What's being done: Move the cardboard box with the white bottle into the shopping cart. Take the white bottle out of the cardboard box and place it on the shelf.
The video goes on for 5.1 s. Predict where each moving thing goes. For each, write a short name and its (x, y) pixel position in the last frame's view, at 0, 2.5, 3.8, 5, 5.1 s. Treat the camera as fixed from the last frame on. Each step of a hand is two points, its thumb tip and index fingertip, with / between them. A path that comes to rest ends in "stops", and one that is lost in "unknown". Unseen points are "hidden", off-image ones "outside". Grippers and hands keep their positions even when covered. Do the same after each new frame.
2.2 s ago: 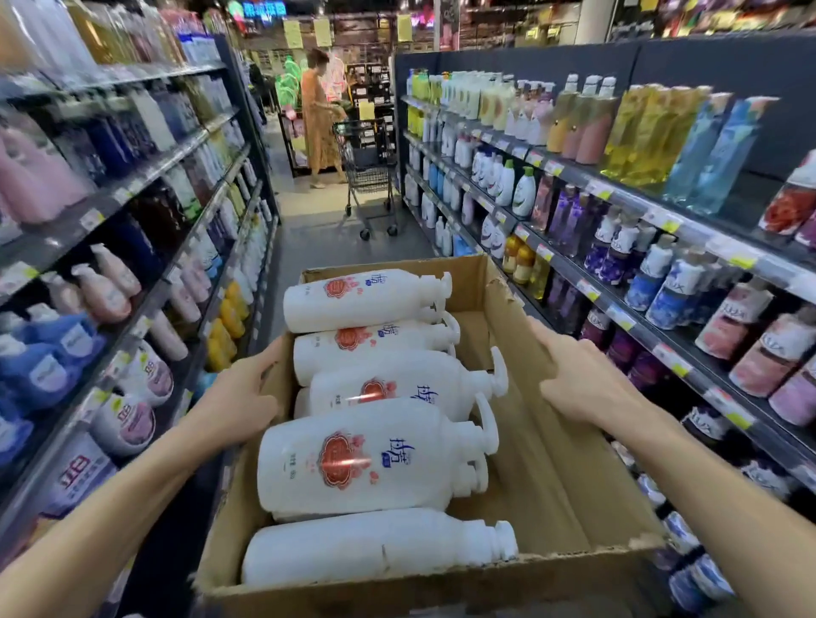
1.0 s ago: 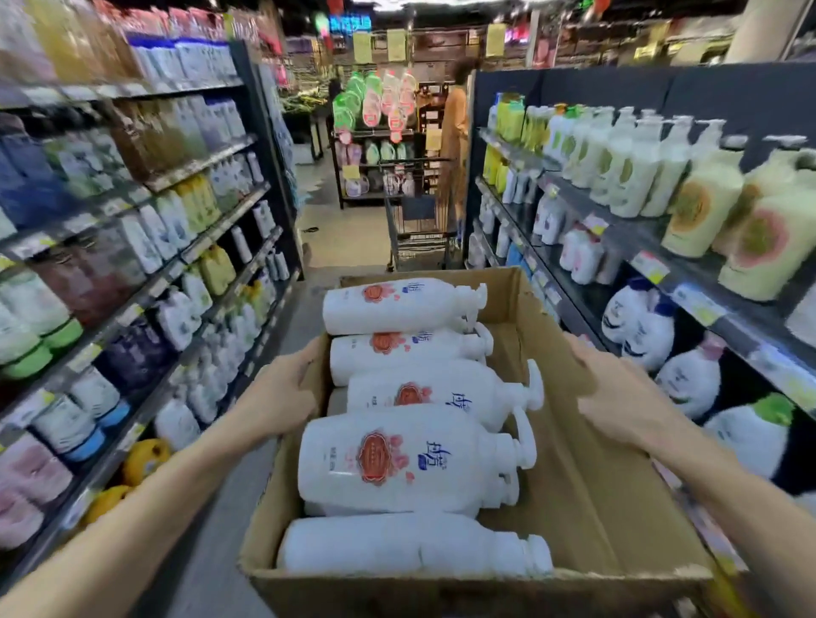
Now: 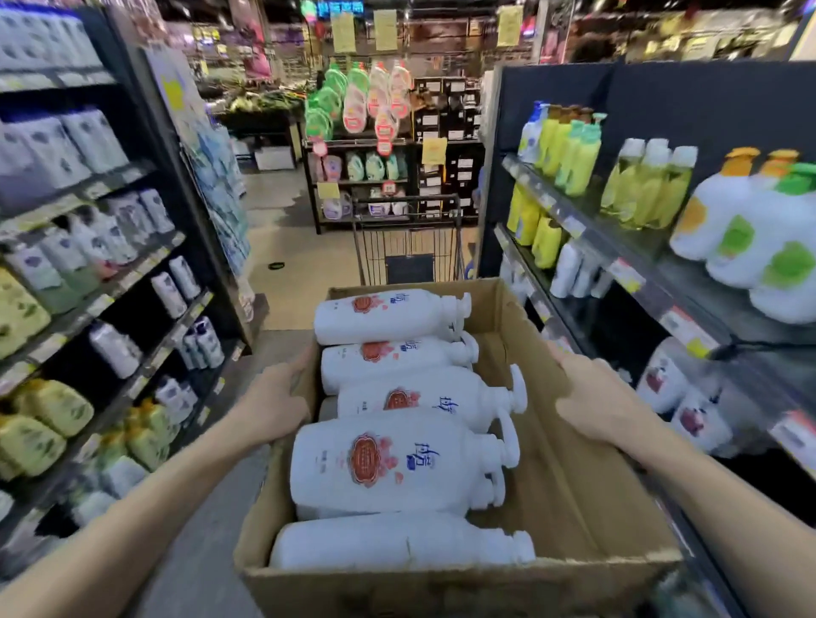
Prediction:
open cardboard box: (446, 440) (417, 326) (413, 327) hidden hidden
white pump bottle with red label: (385, 316) (385, 316) (397, 310) (456, 292) (462, 290)
white pump bottle with red label: (391, 358) (391, 358) (397, 318) (453, 269) (464, 270)
left hand: (298, 411)/(322, 336) (395, 315)/(388, 307) (403, 310)/(411, 306) unknown
right hand: (567, 396)/(526, 332) (439, 316)/(445, 311) (405, 315)/(410, 319) (447, 269)/(470, 267) (457, 270)/(481, 267)

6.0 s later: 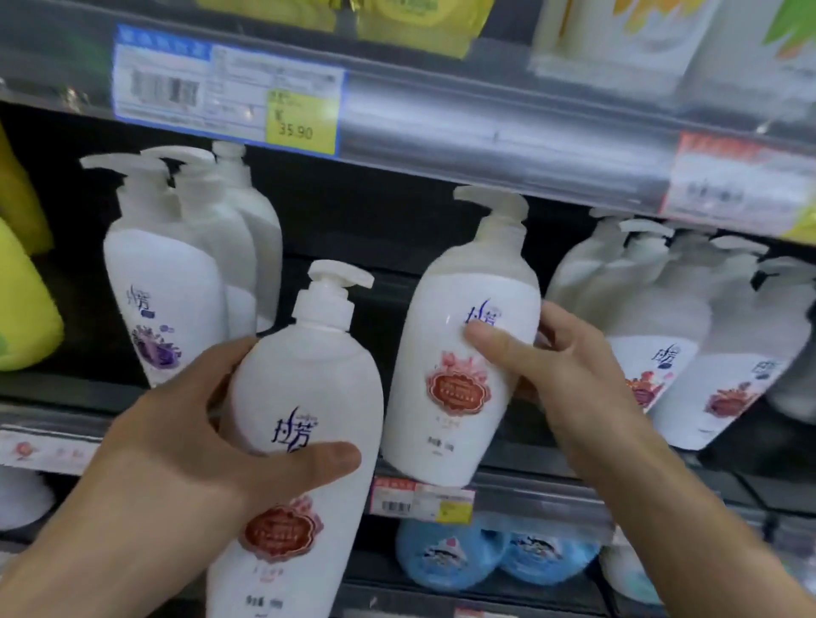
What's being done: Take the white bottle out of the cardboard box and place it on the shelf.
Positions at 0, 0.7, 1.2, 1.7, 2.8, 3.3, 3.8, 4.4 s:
white pump bottle with red label: (296, 465) (326, 425) (328, 418) (378, 306) (377, 262) stops
white pump bottle with red label: (459, 357) (458, 277) (456, 272) (448, 260) stops
left hand: (347, 477)/(294, 351) (385, 441)/(313, 319) (378, 445)/(315, 322) (425, 310)/(357, 231) (397, 295)/(346, 223) (417, 335)/(366, 260) outside unknown
right hand: (474, 343)/(479, 310) (456, 281)/(474, 250) (452, 302)/(492, 272) (476, 438)/(495, 398) (467, 431)/(496, 422) (472, 437)/(487, 372) unknown

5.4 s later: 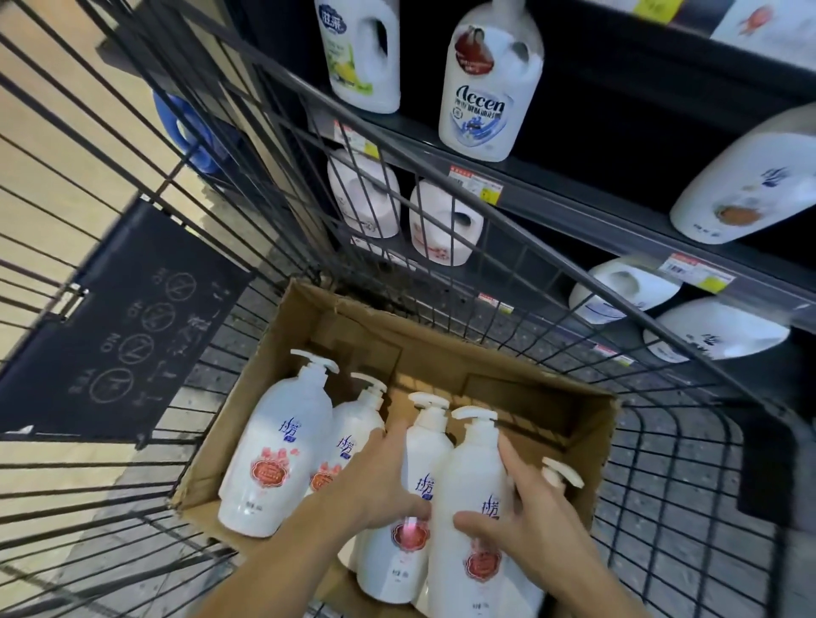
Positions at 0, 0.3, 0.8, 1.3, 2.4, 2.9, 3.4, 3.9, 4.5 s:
white pump bottle with red label: (408, 510) (401, 489) (280, 405) hidden hidden hidden hidden outside outside
white pump bottle with red label: (472, 529) (473, 501) (409, 394) hidden outside outside outside stops
left hand: (440, 509)/(419, 423) (428, 484)/(401, 412) (336, 395)/(272, 308) unknown
right hand: (453, 519)/(500, 417) (451, 476)/(504, 400) (367, 407)/(410, 291) unknown

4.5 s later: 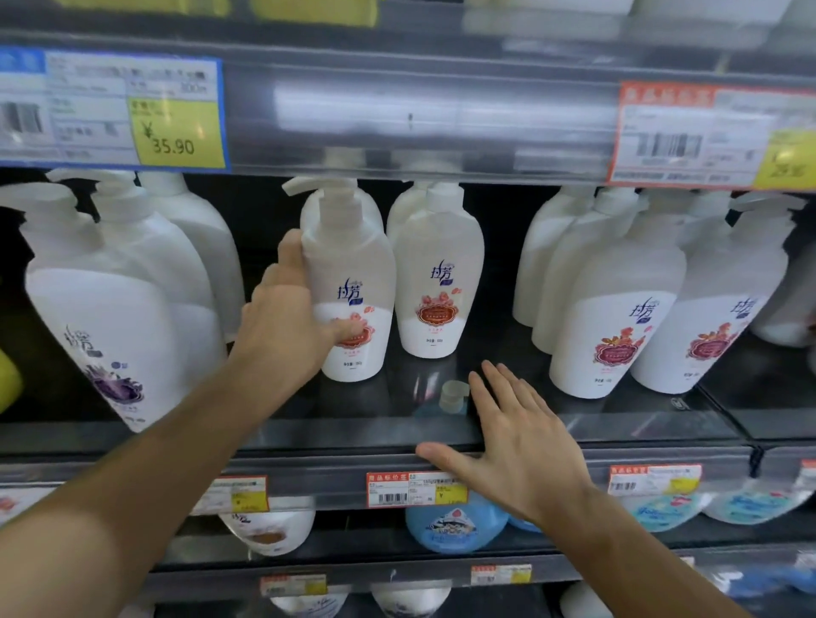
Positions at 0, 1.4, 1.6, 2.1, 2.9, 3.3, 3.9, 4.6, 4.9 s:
white pump bottle with red label: (349, 296) hidden hidden hidden hidden hidden (347, 244) stops
white pump bottle with red label: hidden hidden hidden hidden hidden hidden hidden (382, 504) (253, 524)
white pump bottle with red label: hidden outside outside outside outside outside hidden (496, 383) (444, 323)
left hand: (363, 328)/(315, 241) outside outside outside outside outside outside (419, 468)/(353, 315) (341, 475)/(267, 319)
right hand: (427, 445)/(469, 363) outside outside outside unknown

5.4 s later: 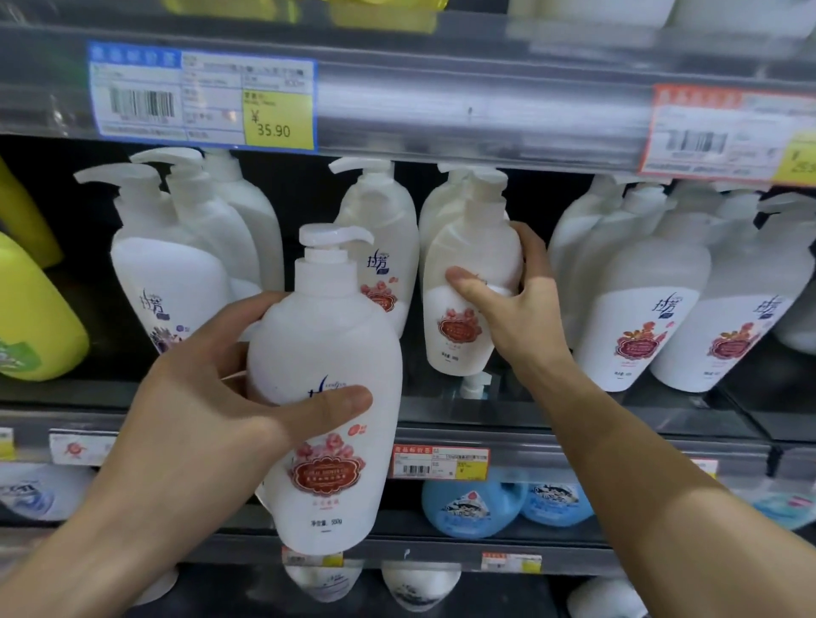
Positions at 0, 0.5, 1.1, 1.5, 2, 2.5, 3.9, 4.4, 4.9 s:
white pump bottle with red label: (326, 414) (329, 359) (371, 292) (373, 289) stops
left hand: (360, 420)/(317, 299) (360, 372)/(316, 263) (392, 304)/(347, 233) (386, 344)/(331, 247) (372, 375)/(320, 277) outside outside outside outside
right hand: (450, 272)/(498, 228) (470, 415)/(518, 358) (473, 419)/(520, 361) (470, 418)/(520, 366) (471, 420)/(524, 364) outside outside outside outside

